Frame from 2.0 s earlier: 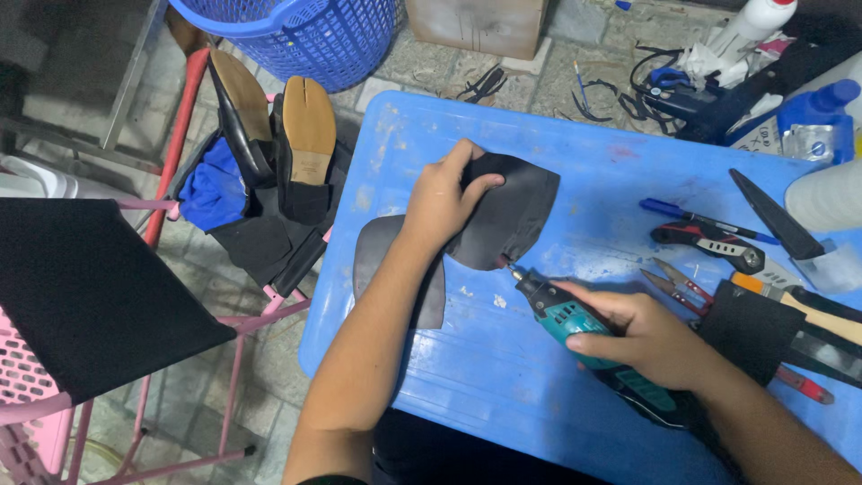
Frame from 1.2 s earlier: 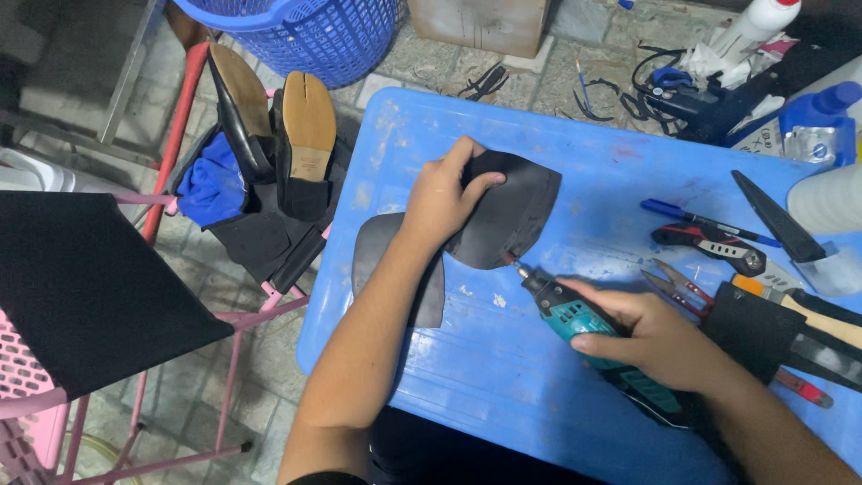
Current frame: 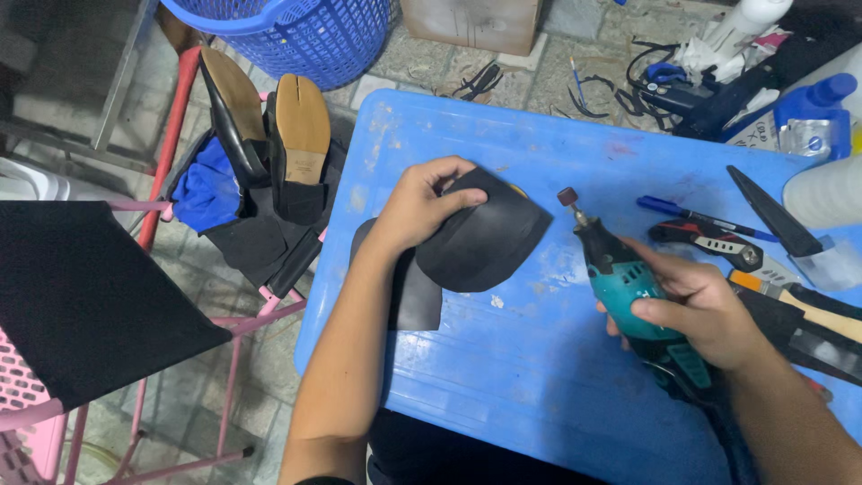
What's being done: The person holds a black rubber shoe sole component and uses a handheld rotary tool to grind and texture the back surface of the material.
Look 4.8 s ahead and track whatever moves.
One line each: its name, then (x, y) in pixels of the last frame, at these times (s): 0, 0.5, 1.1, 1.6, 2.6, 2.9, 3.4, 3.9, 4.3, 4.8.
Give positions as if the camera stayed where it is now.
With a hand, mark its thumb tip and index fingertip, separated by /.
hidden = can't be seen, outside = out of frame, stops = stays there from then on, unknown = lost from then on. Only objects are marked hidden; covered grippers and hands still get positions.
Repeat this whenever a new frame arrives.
teal and black rotary tool: (636, 303) (623, 310) (616, 305) (608, 318) (610, 305) (614, 305) (608, 307) (631, 304) (612, 310) (616, 306)
left hand: (484, 198)/(483, 184) (491, 198)/(479, 174) (490, 198)/(479, 176) (490, 197)/(480, 176) (484, 192)/(479, 175) (484, 191)/(480, 173) (486, 192)/(478, 176) (501, 186)/(480, 162) stops
right hand: (638, 307)/(611, 244) (604, 308)/(587, 251) (597, 304)/(583, 250) (586, 321)/(566, 264) (586, 301)/(568, 247) (594, 302)/(575, 247) (586, 303)/(567, 250) (609, 297)/(585, 247) (592, 308)/(568, 257) (597, 301)/(576, 250)

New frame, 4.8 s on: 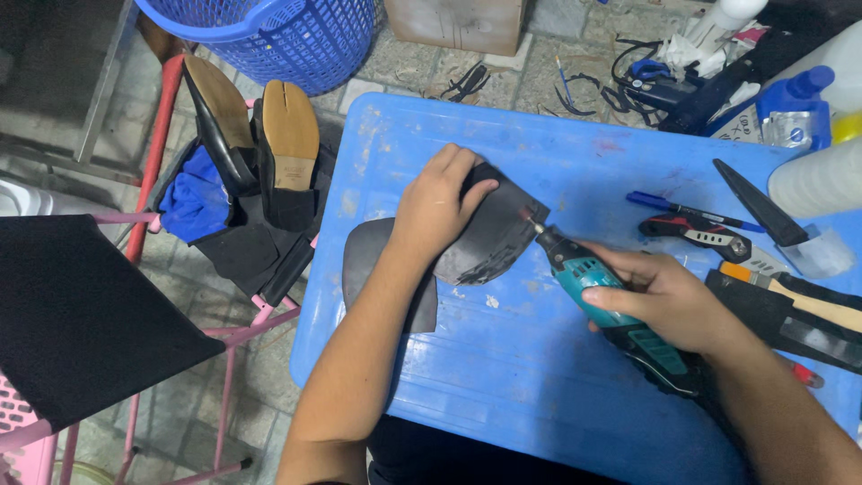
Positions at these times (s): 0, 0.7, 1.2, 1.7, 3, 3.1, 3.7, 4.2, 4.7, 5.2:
teal and black rotary tool: (607, 302) (609, 302) (592, 322) (595, 319) (607, 305) (605, 304) (588, 326) (597, 315) (603, 306) (591, 322)
right hand: (589, 298)/(567, 248) (590, 299)/(570, 250) (568, 320)/(547, 269) (572, 319)/(550, 268) (587, 303)/(568, 250) (587, 300)/(566, 248) (567, 327)/(539, 271) (576, 312)/(552, 265) (581, 304)/(561, 253) (573, 322)/(546, 271)

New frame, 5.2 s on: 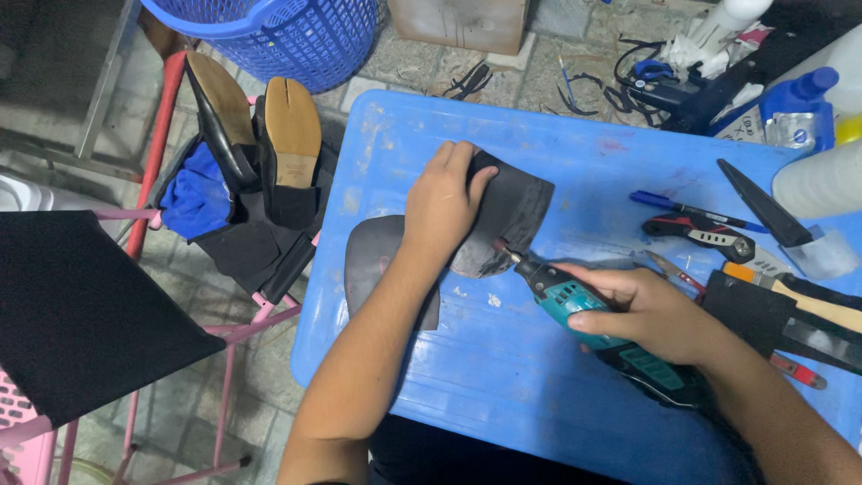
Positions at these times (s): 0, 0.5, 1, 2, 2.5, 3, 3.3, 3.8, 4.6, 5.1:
black rubber sole piece: (501, 214) (500, 214) (495, 177) (519, 176) stops
teal and black rotary tool: (594, 322) (595, 319) (634, 297) (597, 298) (599, 301) (581, 314) (571, 328) (590, 315) (584, 320) (593, 317)
left hand: (494, 170)/(474, 157) (492, 168)/(474, 155) (497, 133)/(484, 130) (509, 174)/(497, 159) stops
right hand: (576, 322)/(548, 271) (577, 319)/(546, 268) (645, 289)/(586, 240) (578, 293)/(562, 244) (578, 295)/(561, 247) (562, 312)/(541, 259) (551, 329)/(526, 275) (571, 315)/(552, 260) (564, 320)/(543, 265) (574, 316)/(556, 261)

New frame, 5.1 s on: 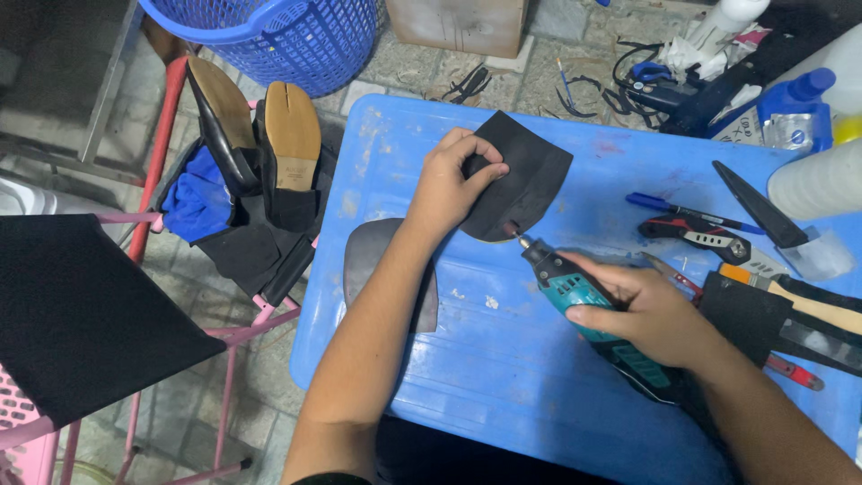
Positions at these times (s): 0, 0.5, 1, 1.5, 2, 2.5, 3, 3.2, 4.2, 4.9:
black rubber sole piece: (515, 176) (513, 178) (514, 177) (515, 177) (515, 177) (514, 176) (514, 176) (514, 177) (508, 205) (499, 209)
teal and black rotary tool: (593, 318) (585, 334) (602, 322) (592, 302) (571, 321) (591, 301) (575, 320) (589, 310) (634, 291) (624, 283)
right hand: (574, 317)/(555, 261) (565, 338)/(544, 277) (581, 325)/(562, 266) (573, 297)/(552, 246) (551, 319)/(528, 269) (572, 295)/(555, 247) (555, 318)/(533, 268) (569, 304)/(550, 255) (614, 281)/(598, 227) (603, 270)/(598, 226)

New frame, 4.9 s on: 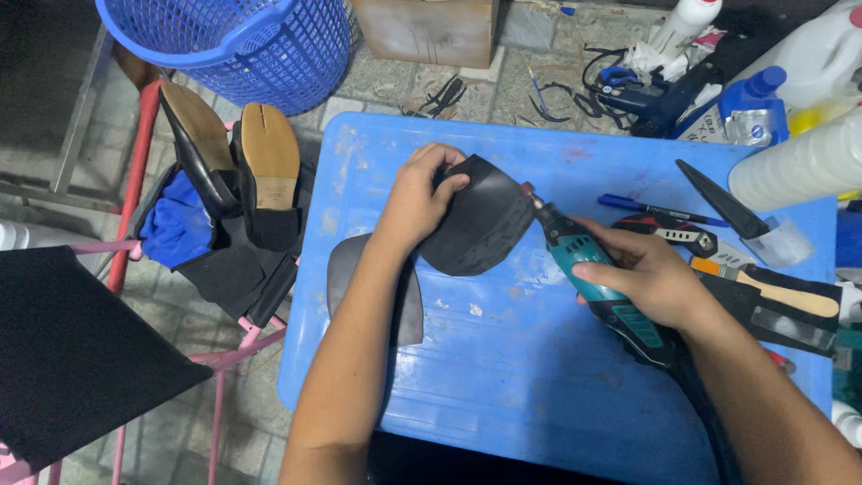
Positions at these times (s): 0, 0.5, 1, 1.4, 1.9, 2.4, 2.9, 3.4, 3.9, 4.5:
black rubber sole piece: (477, 217) (477, 214) (463, 229) (473, 225) stops
teal and black rotary tool: (601, 283) (581, 303) (593, 289) (601, 285) (605, 287) (592, 294) (606, 288) (591, 304) (606, 286) (597, 292)
left hand: (467, 179)/(459, 164) (467, 175)/(461, 160) (451, 190)/(452, 169) (461, 183)/(462, 164) stops
right hand: (580, 272)/(573, 229) (557, 295)/(538, 246) (574, 282)/(562, 236) (577, 275)/(567, 228) (581, 277)/(572, 224) (567, 284)/(557, 237) (583, 283)/(573, 233) (568, 298)/(549, 250) (581, 279)/(566, 231) (574, 284)/(562, 237)

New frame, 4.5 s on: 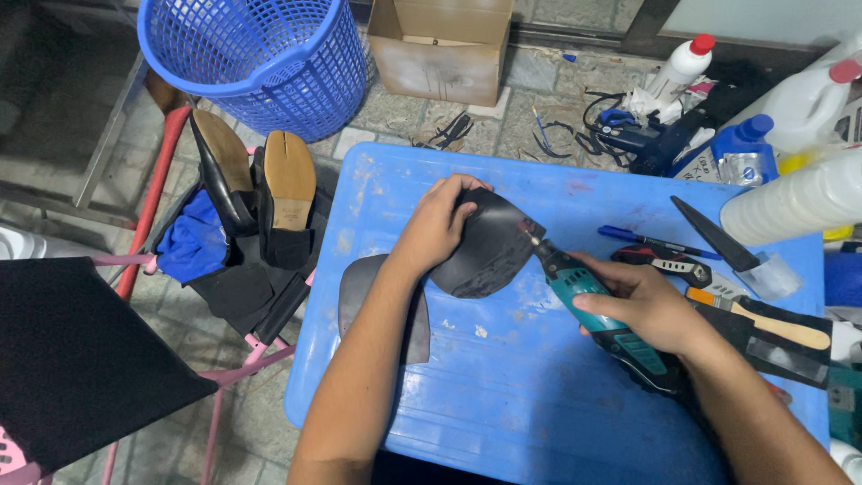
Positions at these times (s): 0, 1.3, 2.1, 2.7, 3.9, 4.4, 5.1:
black rubber sole piece: (485, 244) (486, 241) (486, 240) (487, 237) (498, 205) stops
teal and black rotary tool: (601, 311) (579, 338) (582, 336) (583, 336) (585, 312) (578, 318) (581, 319)
left hand: (476, 206)/(481, 188) (474, 204)/(478, 186) (474, 202)/(475, 186) (472, 200)/(474, 183) (478, 209)/(468, 168) stops
right hand: (578, 303)/(567, 259) (559, 332)/(540, 283) (562, 330)/(545, 281) (561, 328)/(546, 277) (567, 309)/(558, 255) (561, 314)/(549, 265) (562, 310)/(549, 261)

